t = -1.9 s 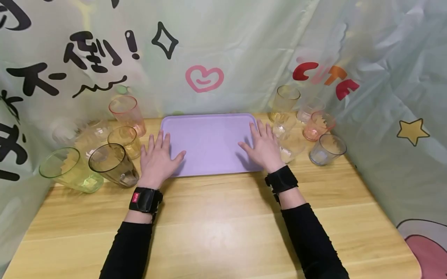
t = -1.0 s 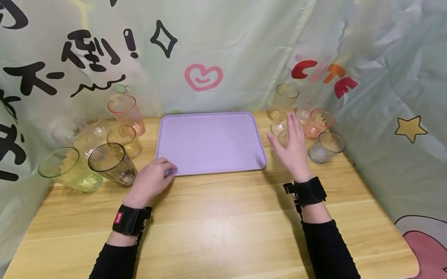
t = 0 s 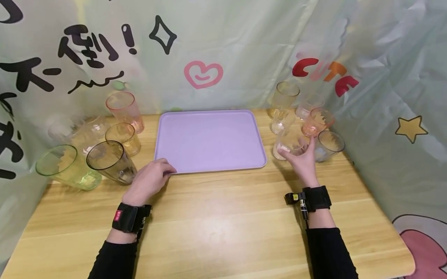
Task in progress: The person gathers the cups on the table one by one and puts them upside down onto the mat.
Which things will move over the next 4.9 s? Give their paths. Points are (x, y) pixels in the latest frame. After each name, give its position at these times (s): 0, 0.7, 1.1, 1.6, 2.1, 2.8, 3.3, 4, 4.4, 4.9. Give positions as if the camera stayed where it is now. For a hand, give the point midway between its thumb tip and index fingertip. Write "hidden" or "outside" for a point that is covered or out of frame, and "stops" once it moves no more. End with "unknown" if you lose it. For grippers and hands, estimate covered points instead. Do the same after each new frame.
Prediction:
small clear cup: (288, 144) (288, 144) (286, 143) (273, 139) (249, 137) (213, 144) (207, 146) (199, 136) (186, 119) (180, 106)
left hand: (176, 175) (176, 174) (175, 174) (178, 164) (187, 151) (207, 151) (209, 151) (201, 140) (188, 119) (180, 97)
right hand: (301, 142) (293, 144) (293, 142) (283, 138) (260, 135) (221, 141) (214, 142) (236, 128) (254, 130) (267, 142)

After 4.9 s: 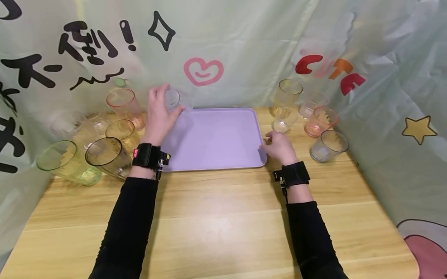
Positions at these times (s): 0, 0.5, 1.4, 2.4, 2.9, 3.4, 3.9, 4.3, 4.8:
small clear cup: (177, 103) (172, 106) (172, 111) stops
left hand: (179, 95) (172, 93) (175, 101) (176, 103) (175, 103) (179, 103) (208, 124) (229, 145) (236, 164)
right hand: (268, 141) (268, 145) (267, 146) (267, 146) (267, 146) (268, 128) (290, 107) (299, 105) (296, 115)

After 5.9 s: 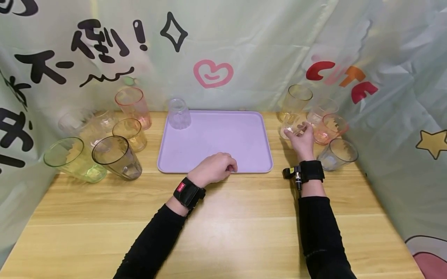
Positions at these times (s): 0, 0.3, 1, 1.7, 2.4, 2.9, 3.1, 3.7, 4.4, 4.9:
small clear cup: (293, 126) (292, 126) (281, 117) (240, 123) (227, 130) (221, 123) (210, 120) (182, 112) (172, 118) (173, 125)
left hand: (236, 172) (235, 172) (238, 166) (232, 134) (230, 133) (222, 125) (211, 120) (183, 112) (173, 111) (173, 118)
right hand: (299, 126) (299, 125) (292, 118) (254, 123) (238, 127) (245, 124) (254, 121) (270, 133) (271, 145) (272, 145)

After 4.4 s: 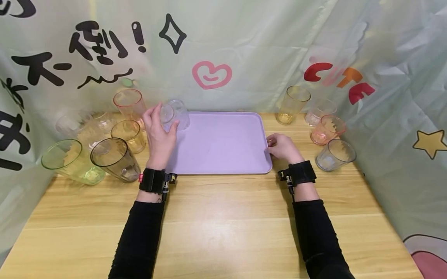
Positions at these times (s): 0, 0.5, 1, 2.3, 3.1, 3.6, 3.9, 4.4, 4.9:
small clear cup: (171, 119) (172, 127) (174, 130) stops
left hand: (172, 112) (172, 119) (176, 123) (177, 121) (234, 156) (238, 173) stops
right hand: (270, 145) (271, 146) (271, 146) (271, 134) (294, 112) (307, 105) (305, 104) (302, 100) (301, 100)

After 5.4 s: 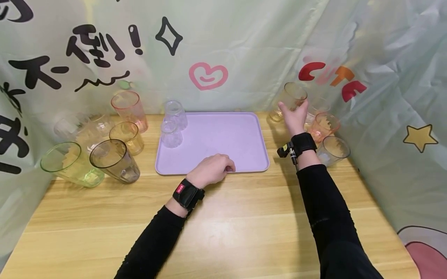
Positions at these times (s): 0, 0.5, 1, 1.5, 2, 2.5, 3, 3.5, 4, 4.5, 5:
tall yellowish glass: (288, 102) (277, 103) (259, 111) (248, 117) (237, 124) (235, 126) (226, 127) (209, 129) (188, 131) (178, 134) (172, 144)
left hand: (234, 172) (234, 171) (233, 171) (236, 145) (227, 132) (229, 133) (222, 133) (204, 134) (184, 129) (178, 129) (175, 133)
right hand: (296, 98) (290, 101) (276, 109) (264, 113) (251, 117) (242, 122) (246, 119) (256, 116) (267, 126) (269, 138) (270, 143)

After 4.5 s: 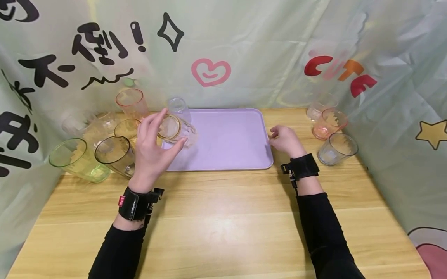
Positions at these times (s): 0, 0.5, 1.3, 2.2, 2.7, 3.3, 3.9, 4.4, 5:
tall yellowish glass: (177, 130) (172, 140) (172, 146) (172, 147) (165, 146) stops
left hand: (178, 125) (176, 130) (176, 135) (173, 132) (198, 128) (233, 148) (237, 160) (234, 165) (235, 170)
right hand: (273, 135) (274, 140) (274, 140) (274, 140) (290, 113) (356, 126) (357, 140) (340, 147) (337, 140)

